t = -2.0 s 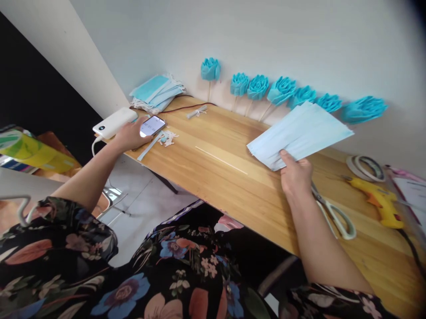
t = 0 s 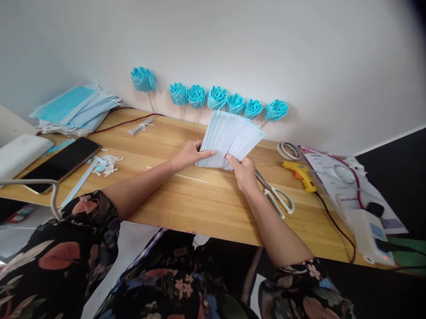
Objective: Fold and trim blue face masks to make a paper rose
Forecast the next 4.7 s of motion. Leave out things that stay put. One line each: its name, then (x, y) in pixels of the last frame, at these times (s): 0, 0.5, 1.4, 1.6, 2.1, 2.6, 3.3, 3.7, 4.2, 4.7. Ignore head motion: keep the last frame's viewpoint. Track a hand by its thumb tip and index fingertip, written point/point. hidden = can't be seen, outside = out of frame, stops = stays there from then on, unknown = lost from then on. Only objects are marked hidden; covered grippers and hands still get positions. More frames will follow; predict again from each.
left hand: (217, 152)/(212, 152) (215, 148)/(212, 148) (212, 145)/(212, 147) (212, 144)/(212, 146) (211, 142)/(210, 146) (209, 143)/(206, 146) (209, 140)/(207, 145) (208, 140)/(205, 145) (213, 143)/(206, 146) (211, 143)/(206, 146)
right hand: (225, 155)/(226, 157) (224, 155)/(224, 151) (234, 150)/(233, 149) stops

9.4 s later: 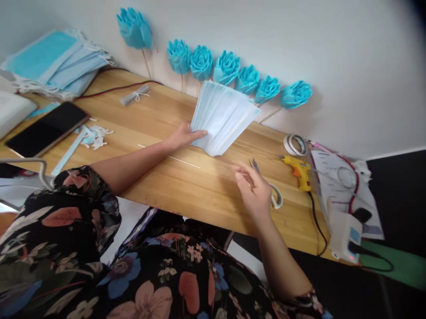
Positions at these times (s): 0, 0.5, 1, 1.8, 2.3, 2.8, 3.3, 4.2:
stack of trimmed blue face masks: (222, 117) (224, 117) (221, 129) (218, 126) (220, 131) (224, 129) (231, 126) (222, 131)
left hand: (209, 133)/(202, 133) (209, 134)/(207, 133) (208, 127)/(208, 139) (205, 121)/(208, 134) (211, 129)/(215, 141) (210, 129)/(215, 142) (207, 126)/(211, 139) (209, 133)/(207, 144)
right hand: (236, 175)/(237, 164) (216, 139)/(223, 126) (221, 140)/(223, 137) (243, 133)/(244, 130) (226, 138)/(229, 134) (232, 136)/(231, 139) (256, 129)/(256, 129) (227, 137)/(229, 134)

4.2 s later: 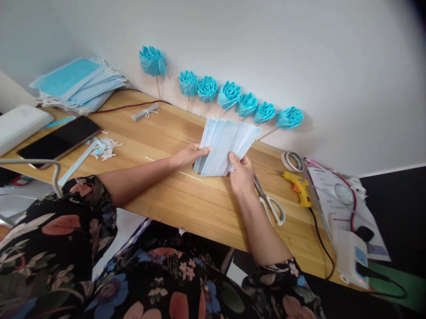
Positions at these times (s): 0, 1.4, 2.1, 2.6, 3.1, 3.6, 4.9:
stack of trimmed blue face masks: (225, 147) (226, 146) (227, 147) (233, 145) (309, 159) (227, 148) (226, 145)
left hand: (214, 149)/(211, 159) (212, 147)/(215, 157) (212, 138)/(219, 147) (210, 137)/(219, 143) (209, 134)/(217, 139) (213, 140)/(221, 145) (219, 161)/(216, 153)
right hand: (230, 153)/(232, 150) (232, 153)/(234, 149) (233, 153)/(234, 148) (245, 149)/(246, 148) unknown

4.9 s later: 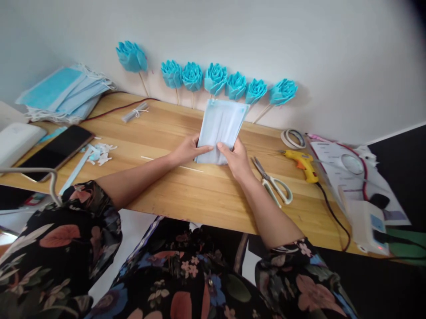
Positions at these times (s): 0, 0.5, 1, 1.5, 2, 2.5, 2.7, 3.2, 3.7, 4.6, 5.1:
left hand: (215, 148)/(213, 142) (213, 140)/(212, 131) (207, 132)/(209, 133) (204, 129)/(209, 136) (206, 128)/(215, 130) (201, 123)/(212, 125) (202, 125)/(215, 126) (206, 130)/(213, 130) (198, 122)/(207, 124) (205, 128)/(214, 128) (201, 125)/(210, 125)
right hand: (218, 142)/(221, 134) (220, 140)/(219, 134) (225, 138)/(225, 134) (227, 137)/(224, 138) (243, 129)/(237, 127) unknown

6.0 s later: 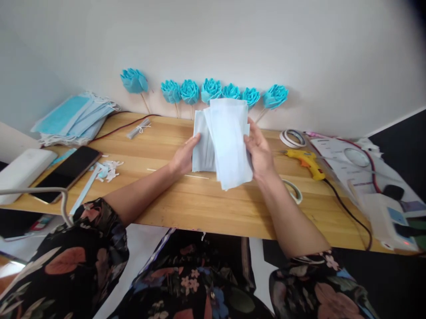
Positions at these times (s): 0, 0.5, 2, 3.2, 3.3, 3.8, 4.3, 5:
stack of trimmed blue face masks: (224, 144) (217, 146) (309, 128) (220, 135) (219, 137) (221, 140) (216, 139) (216, 137)
left hand: (200, 133)/(208, 134) (207, 139)/(210, 143) (197, 129)/(194, 136) (214, 149)/(210, 140) (215, 150)/(212, 145) (219, 155)/(215, 149) (216, 149)/(214, 144) (219, 154)/(215, 148)
right hand: (242, 134)/(242, 120) (227, 144)/(227, 144) (282, 122)/(266, 125) (219, 148)/(223, 135) (220, 148)/(222, 135) (218, 150)/(220, 137) stops

